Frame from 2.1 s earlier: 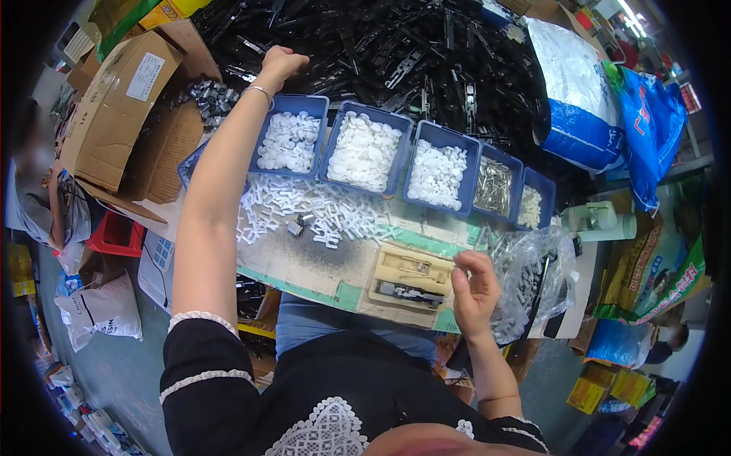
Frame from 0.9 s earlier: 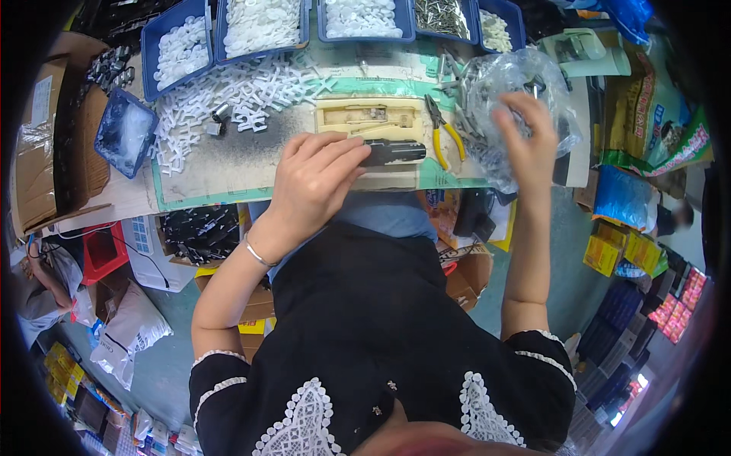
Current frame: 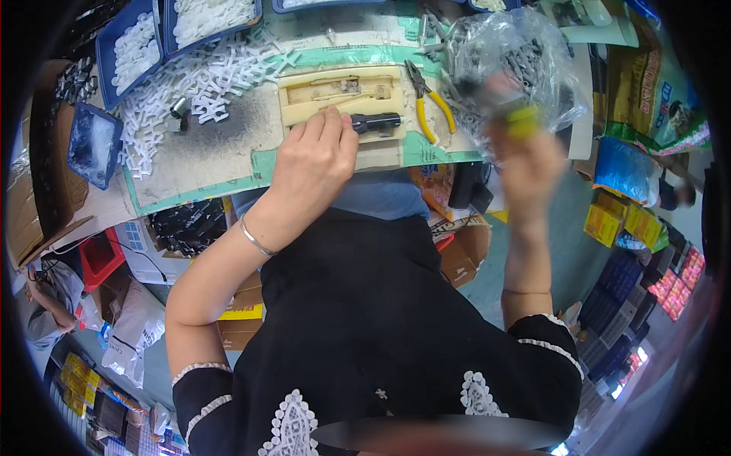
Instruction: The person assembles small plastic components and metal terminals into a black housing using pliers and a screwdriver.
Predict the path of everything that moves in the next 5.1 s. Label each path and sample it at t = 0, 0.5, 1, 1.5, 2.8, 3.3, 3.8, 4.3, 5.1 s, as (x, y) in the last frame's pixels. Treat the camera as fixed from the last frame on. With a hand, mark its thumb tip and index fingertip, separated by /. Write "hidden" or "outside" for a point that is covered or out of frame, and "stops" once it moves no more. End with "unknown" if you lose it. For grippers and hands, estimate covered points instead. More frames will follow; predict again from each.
black plastic housing base: hidden hidden hidden hidden hidden (338, 103) (324, 96) (317, 64) (241, 194)
black plastic housing cover: (363, 122) (365, 124) (361, 125) (327, 128) (373, 123) (329, 100) (318, 99) (311, 71) (238, 195)
small hammer with black handle: (508, 114) (456, 133) (458, 123) (364, 114) (547, 79) (546, 97) stops
yellow-handled pliers: (425, 97) (425, 97) (425, 97) (425, 97) (425, 97) (430, 96) (424, 63) (378, 101) (442, 97)
left hand: (345, 134)/(342, 127) (337, 137)/(343, 115) (341, 140)/(346, 115) (351, 180)/(349, 179) (354, 143)/(360, 112) (328, 80)/(343, 72) (318, 74)/(333, 53) (320, 81)/(318, 53) (238, 194)/(254, 191)
right hand: (485, 112)/(481, 93) (429, 136)/(424, 111) (430, 132)/(428, 115) (365, 122)/(362, 103) (529, 66)/(537, 64) (418, 132)/(432, 132) (451, 132)/(434, 151) (378, 175)/(388, 167) (421, 130)/(429, 128)

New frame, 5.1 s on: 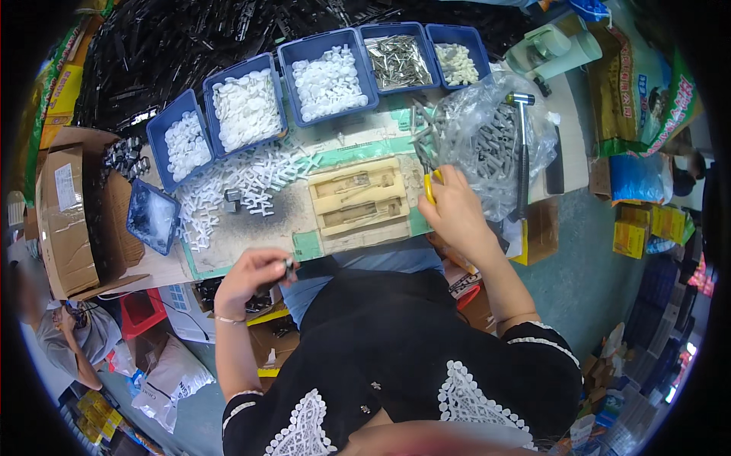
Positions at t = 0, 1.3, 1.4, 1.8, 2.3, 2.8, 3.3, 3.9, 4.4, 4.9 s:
yellow-handled pliers: (428, 177) (413, 184) stops
black plastic housing base: hidden hidden hidden hidden hidden (381, 192) (352, 206) (357, 210) stops
small silver motor: hidden hidden hidden hidden hidden (254, 207) (265, 230) (332, 217) stops
left hand: (282, 269)/(294, 266) (253, 249)/(250, 251) (241, 218)/(234, 214) (244, 205)/(234, 193) (234, 200)/(227, 186) (262, 211)/(256, 197) (271, 234)/(265, 221) (332, 227)/(335, 218) (320, 163)/(318, 150) (323, 90)/(317, 90)
right hand: (418, 206)/(426, 202) (528, 455)/(545, 449) (542, 448)/(579, 408) (354, 7)/outside outside (361, 173)/(361, 173) (363, 217)/(357, 210) (367, 226)/(372, 222) (389, 92)/(390, 82) (393, 64)/(396, 61)

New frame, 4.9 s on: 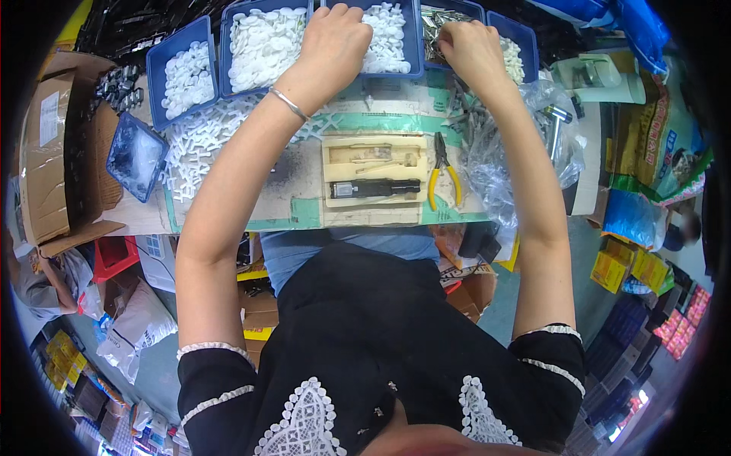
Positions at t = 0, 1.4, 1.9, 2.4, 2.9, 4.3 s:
white plastic gear: hidden (362, 143) (367, 231) (355, 190) hidden (355, 186)
thin metal pin: hidden (381, 140) (374, 223) hidden hidden hidden
left hand: (362, 44)/(356, 42) (345, 135)/(367, 124) (355, 233)/(361, 225) (351, 213)/(358, 198) (363, 202)/(354, 198) (283, 37)/(275, 42)
right hand: (443, 39)/(447, 37) (383, 146)/(412, 155) (388, 228)/(386, 223) (375, 192)/(376, 186) (417, 107)/(422, 98) (377, 94)/(370, 88)

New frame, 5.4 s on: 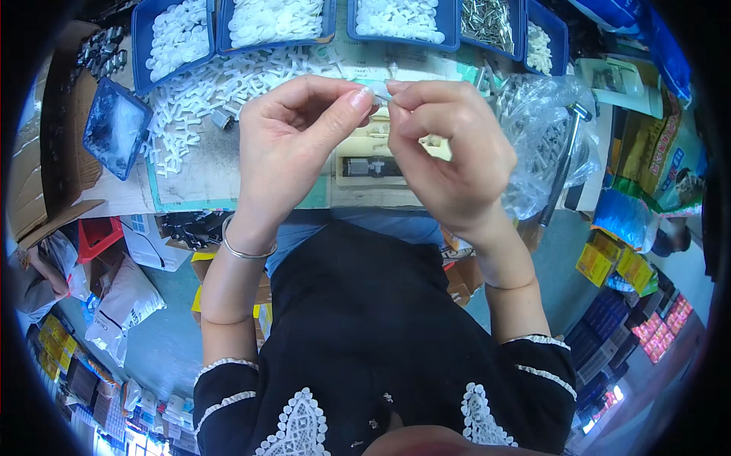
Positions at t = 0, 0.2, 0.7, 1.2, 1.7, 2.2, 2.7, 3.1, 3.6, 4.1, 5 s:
white plastic gear: (378, 92) (380, 101) (371, 113) (379, 122) (374, 154) (379, 147) (381, 149) (377, 152) (382, 151) (386, 148) (391, 168)
thin metal pin: (388, 97) (387, 103) (378, 115) hidden hidden hidden hidden hidden hidden hidden (391, 158)
left hand: (363, 101)/(367, 91) (366, 109)/(363, 100) (367, 135)/(365, 98) (377, 144)/(376, 113) (378, 164)/(377, 144) (376, 161)/(374, 142) (380, 161)/(378, 142) (378, 165)/(378, 148) (381, 163)/(381, 146) (382, 162)/(382, 143) (389, 179)/(393, 141)
right hand: (393, 115)/(407, 124) (385, 131)/(396, 131) (378, 134)/(399, 141) (391, 138)/(400, 130) (389, 162)/(391, 148) (408, 134)/(413, 123) (397, 156)/(397, 141) (395, 161)/(398, 148) (398, 159)/(402, 150) (399, 157)/(403, 146) (402, 174)/(408, 165)

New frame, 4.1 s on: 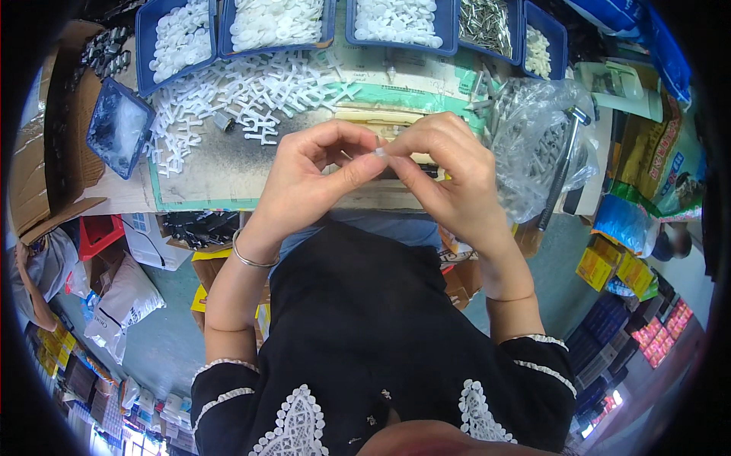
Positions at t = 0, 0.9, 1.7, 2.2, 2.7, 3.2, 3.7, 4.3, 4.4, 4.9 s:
white plastic gear: (380, 152) (386, 170) (383, 147) (378, 169) stops
thin metal pin: hidden (387, 161) (383, 136) hidden hidden hidden hidden hidden hidden hidden
white plastic gear: hidden hidden hidden hidden hidden hidden hidden hidden (273, 19) (368, 117)
left hand: (378, 165)/(378, 146) (385, 181)/(389, 145) (387, 161)/(387, 124) (370, 205)/(378, 190) (380, 214)/(384, 179) (372, 213)/(377, 186) (190, 38)/(185, 28) (216, 19)/(209, 13) (262, 35)/(261, 20) (357, 137)/(359, 110)
right hand: (395, 161)/(398, 149) (397, 176)/(403, 168) (395, 155)/(399, 148) (397, 180)/(398, 174) (400, 177)/(398, 165) (427, 138)/(428, 116) (480, 22)/(479, 20) (483, 19)/(484, 13) (452, 35)/(463, 28) (383, 139)/(402, 144)

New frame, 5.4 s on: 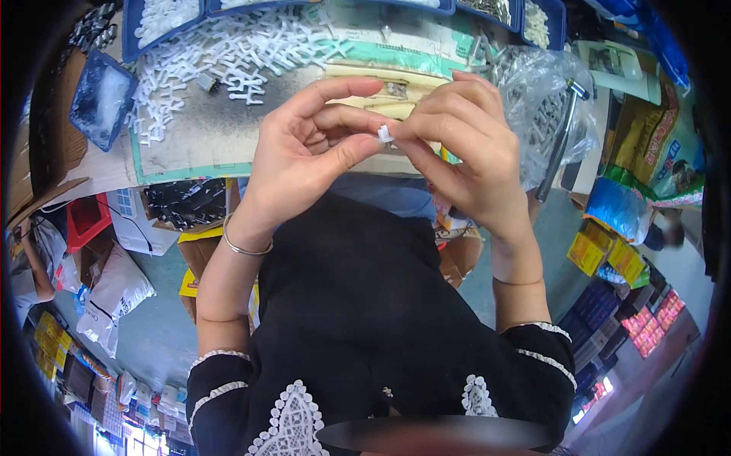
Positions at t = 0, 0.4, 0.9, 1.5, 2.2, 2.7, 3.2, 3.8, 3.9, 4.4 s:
white plastic piston rod: hidden hidden hidden hidden hidden (245, 65) (187, 71) (124, 85) (146, 81) (289, 92)
small grey plastic tube: hidden hidden hidden hidden hidden hidden hidden (487, 56) (439, 53) (321, 95)
left hand: (376, 146)/(372, 81) (365, 159)/(372, 136) (377, 174)/(386, 147) (312, 105)/(315, 72) (272, 72)/(278, 59) (242, 71)/(252, 47) (94, 113)/(96, 105) (120, 102)/(121, 92) (140, 98)/(141, 87) (260, 109)/(256, 92)
right hand: (407, 143)/(406, 132) (404, 135)/(407, 130) (409, 140)/(408, 131) (445, 75)/(442, 62) (478, 71)/(472, 59) (464, 61)/(467, 58) (472, 48)/(468, 44) (473, 73)/(496, 58) (435, 81)/(459, 56) (342, 133)/(343, 88)

